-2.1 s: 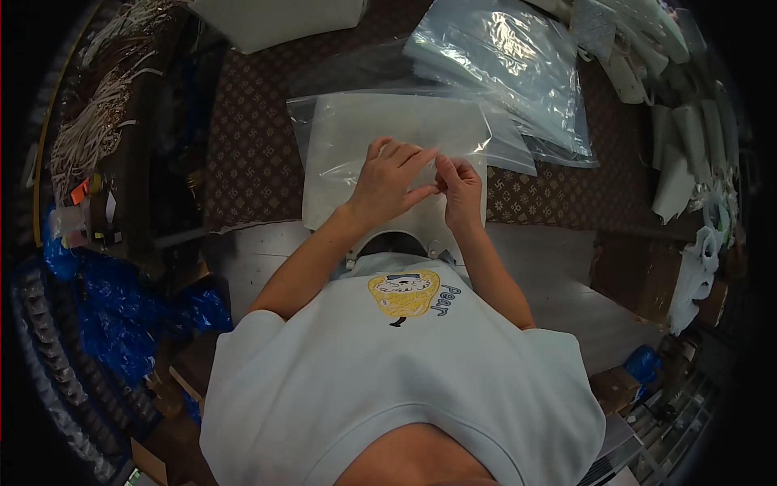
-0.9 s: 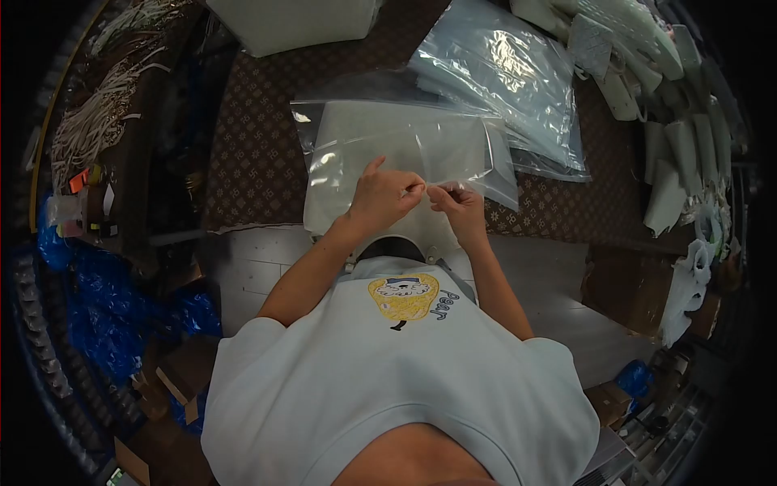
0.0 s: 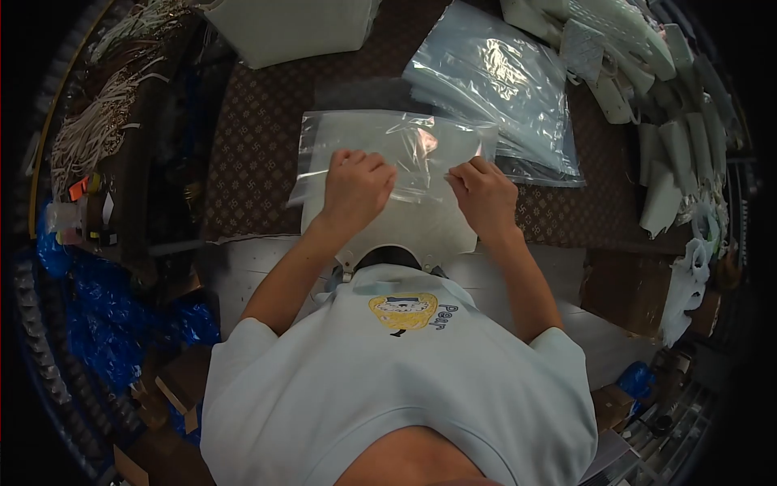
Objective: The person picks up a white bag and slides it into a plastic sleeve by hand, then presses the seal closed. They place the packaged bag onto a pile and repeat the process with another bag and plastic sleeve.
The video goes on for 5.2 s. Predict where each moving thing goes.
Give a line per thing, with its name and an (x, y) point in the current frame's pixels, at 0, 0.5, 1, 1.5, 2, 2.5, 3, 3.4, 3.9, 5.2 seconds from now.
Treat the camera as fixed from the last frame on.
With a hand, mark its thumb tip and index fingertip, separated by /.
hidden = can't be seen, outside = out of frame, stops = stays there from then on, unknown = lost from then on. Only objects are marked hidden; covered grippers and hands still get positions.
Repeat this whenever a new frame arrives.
white handbag: (391, 188) (391, 188) (391, 188) (393, 183) (387, 184) (365, 141) (339, 152) (338, 150) (339, 159) (366, 154)
clear plastic zip sleeve: (398, 143) (399, 109) (412, 38) (387, 75) (379, 112) (365, 125) (339, 126) (332, 125) (337, 138) (357, 135)
left hand: (395, 183)/(394, 180) (280, 119)/(264, 136) (302, 83)/(306, 80) (310, 125)/(309, 145) (305, 161)/(311, 162) (244, 177)/(246, 202) (168, 141)/(170, 168) (225, 188)/(216, 142) (159, 173)/(156, 178) (521, 104)/(516, 99)
right hand: (451, 180)/(457, 177) (521, 131)/(533, 137) (511, 106)/(502, 98) (481, 134)/(469, 142) (481, 173)/(475, 168) (509, 141)/(498, 158) (543, 61)/(554, 90) (513, 115)/(508, 72) (539, 120)/(545, 112) (538, 109)/(544, 106)

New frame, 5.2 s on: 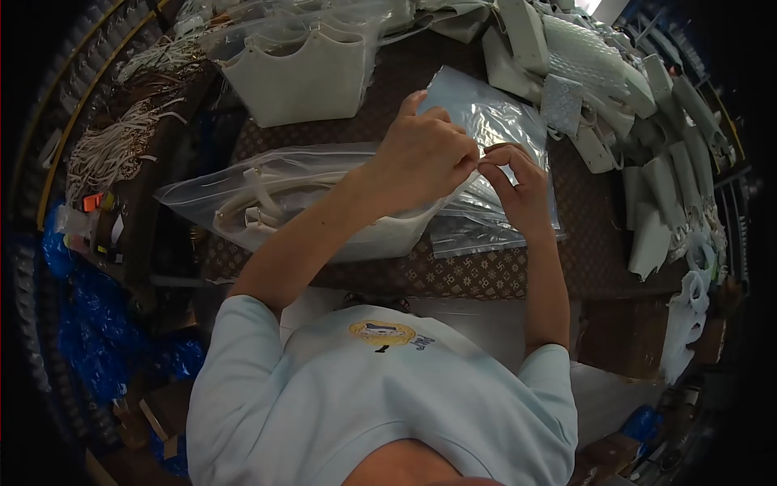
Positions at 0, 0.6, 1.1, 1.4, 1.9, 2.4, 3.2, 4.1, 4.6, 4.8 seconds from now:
white handbag: (334, 213) (317, 232) (291, 234) (327, 231) (291, 243) (274, 239) (321, 209) (296, 108) stops
clear plastic zip sleeve: (328, 197) (315, 215) (297, 218) (325, 216) (285, 226) (274, 229) (321, 195) (292, 96) stops
left hand: (464, 165)/(461, 161) (305, 174)/(299, 176) (202, 163)/(198, 150) (265, 213)/(236, 186) (259, 158)/(224, 136) (212, 167)/(209, 165) (262, 200)/(265, 187) (369, 218)/(346, 185) (406, 223)/(376, 191) (391, 218)/(371, 190)
right hand: (482, 168)/(488, 164) (490, 161)/(500, 162) (508, 240)/(498, 232) (369, 188)/(353, 206) (240, 147)/(230, 143) (241, 158)/(249, 155) (374, 272)/(381, 266) (465, 197)/(466, 193) (663, 236)/(659, 237) (704, 183)/(702, 184)

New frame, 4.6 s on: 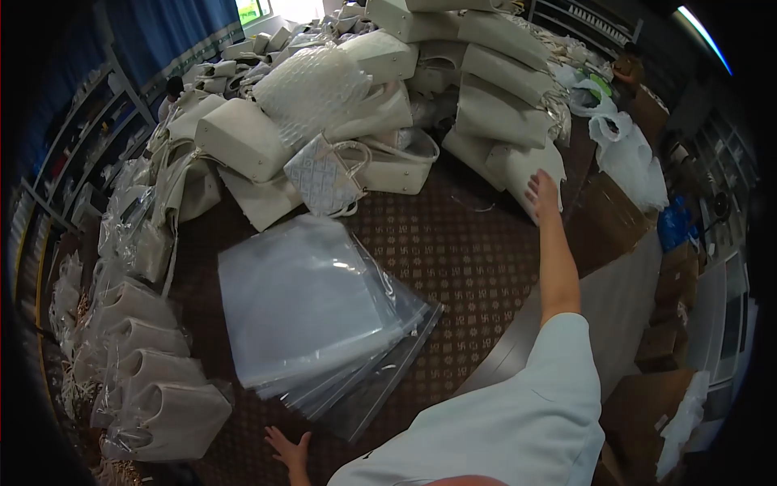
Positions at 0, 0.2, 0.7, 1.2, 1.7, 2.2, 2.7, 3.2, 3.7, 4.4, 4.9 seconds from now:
white handbag: hidden outside outside (394, 12) (263, 456) (272, 446) (270, 446) (276, 422) (274, 413) (310, 404) (313, 409)
stack of clear plastic sleeves: (316, 313) (316, 313) (316, 313) (316, 313) (316, 313) (309, 307) (299, 317) (435, 255) (435, 308) (433, 291) (445, 265)
left hand: (310, 435)/(271, 429) (303, 425)/(272, 417) (312, 383)/(290, 388) (269, 393)/(259, 385) outside outside outside (271, 467)/(260, 468) (259, 466)/(265, 458) (265, 449)/(261, 445) (266, 450)/(266, 449)
right hand: (539, 168)/(537, 169) (530, 62)/(528, 63) outside/(467, 4) outside/(426, 4) outside (365, 292)/(398, 267) (353, 307)/(358, 306) (514, 261)/(507, 261) (317, 370)/(316, 337) (465, 376)/(451, 345) (414, 297)/(404, 286)

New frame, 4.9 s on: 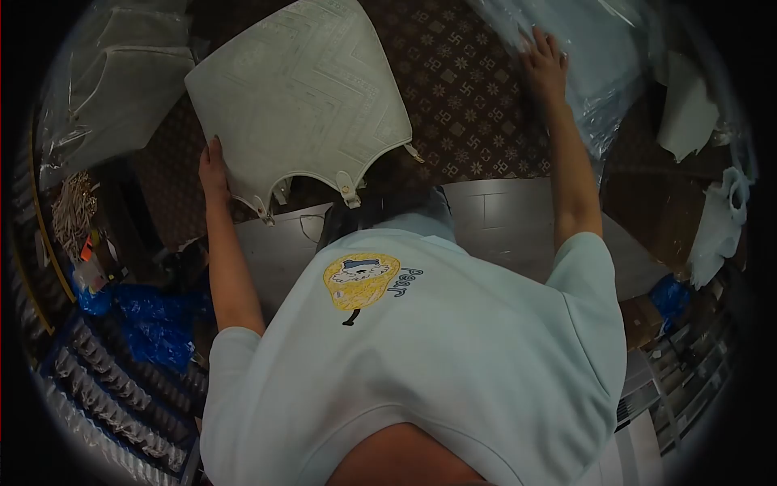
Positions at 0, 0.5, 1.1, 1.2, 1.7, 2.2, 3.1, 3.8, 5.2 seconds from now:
white handbag: (301, 103) (303, 102) (289, 108) (284, 109) (284, 106) (283, 107) (251, 167) (279, 145) (270, 116)
clear plastic zip sleeve: hidden hidden hidden hidden hidden hidden (256, 70) (302, 80) (277, 63)
stack of clear plastic sleeves: (580, 61) (555, 34) (544, 23) (540, 25) (545, 30) (534, 23) (528, 23) stops
left hand: (214, 138)/(218, 138) (214, 137)/(213, 141) (269, 85)/(236, 66) (277, 94)/(241, 74) (273, 103)/(242, 76) (269, 101)/(241, 74) (245, 104)/(222, 75) (280, 100)/(253, 62) (259, 50)/(238, 33)
right hand: (518, 53)/(516, 35) (514, 47)/(531, 34) (533, 45)/(548, 48) (535, 48)/(551, 53) (529, 54)/(542, 51) (520, 8)/(527, 9) (367, 116)/(328, 119) (433, 121)/(407, 106) (323, 96)/(322, 104)

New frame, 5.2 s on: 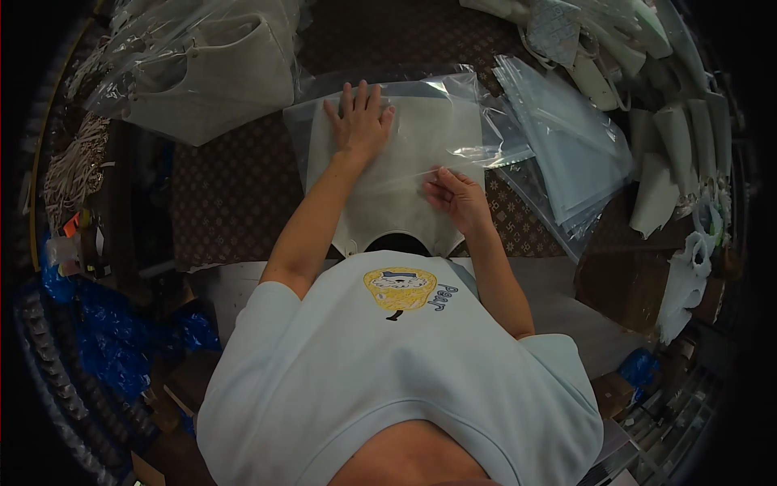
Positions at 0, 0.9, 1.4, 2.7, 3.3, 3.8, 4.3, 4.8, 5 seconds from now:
clear plastic zip sleeve: (407, 128) (401, 120) stops
left hand: (388, 109)/(371, 86) (415, 167)/(416, 161) (417, 170)/(418, 163) (416, 181)/(415, 165) (418, 184)/(419, 167) (417, 177)/(418, 171) (419, 168)/(422, 163) (413, 164)/(414, 162) (390, 155)/(390, 153)
right hand: (445, 166)/(436, 172) (429, 151)/(426, 162) (429, 152)/(428, 164) (433, 162)/(427, 167) (433, 164)/(424, 167) (431, 164)/(425, 166) (433, 162)/(424, 163) (442, 159)/(448, 150) (452, 156)/(458, 155)

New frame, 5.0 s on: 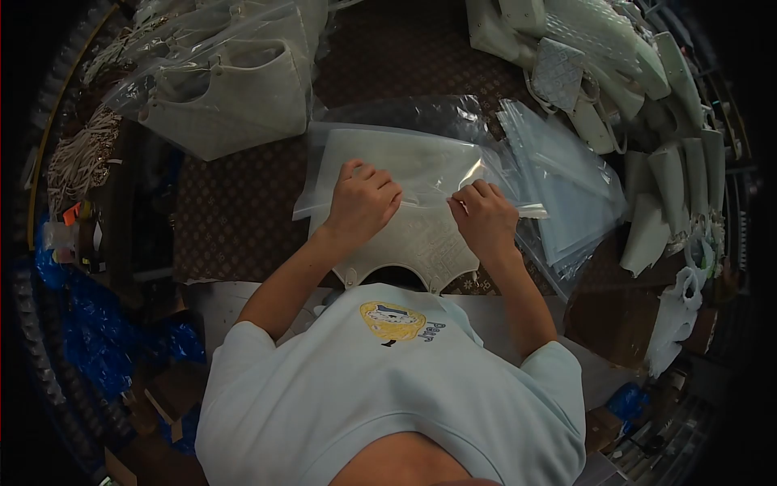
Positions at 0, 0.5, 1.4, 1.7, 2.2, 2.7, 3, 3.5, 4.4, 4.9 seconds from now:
white handbag: (396, 205) (396, 205) (396, 205) (401, 198) (402, 187) (402, 198) (396, 197) (387, 183) (404, 200) (386, 209)
clear plastic zip sleeve: (407, 158) (409, 144) (377, 58) (405, 80) (402, 93) (403, 128) (395, 174) (390, 160) (396, 186) (379, 180)
left hand: (396, 195)/(397, 193) (376, 185)/(377, 181) (326, 92)/(331, 89) (323, 126)/(329, 138) (328, 134)/(325, 131) (315, 176)/(316, 172) (300, 234)/(300, 227) (186, 129)/(213, 107) (207, 212)/(209, 195) (161, 189)/(161, 192)
right hand: (453, 200)/(459, 199) (481, 183)/(486, 181) (532, 131)/(522, 120) (487, 148)/(469, 149) (491, 157)/(492, 146) (488, 197)/(486, 192) (494, 241)/(489, 245) (594, 137)/(591, 163) (561, 206)/(562, 189) (575, 182)/(580, 178)

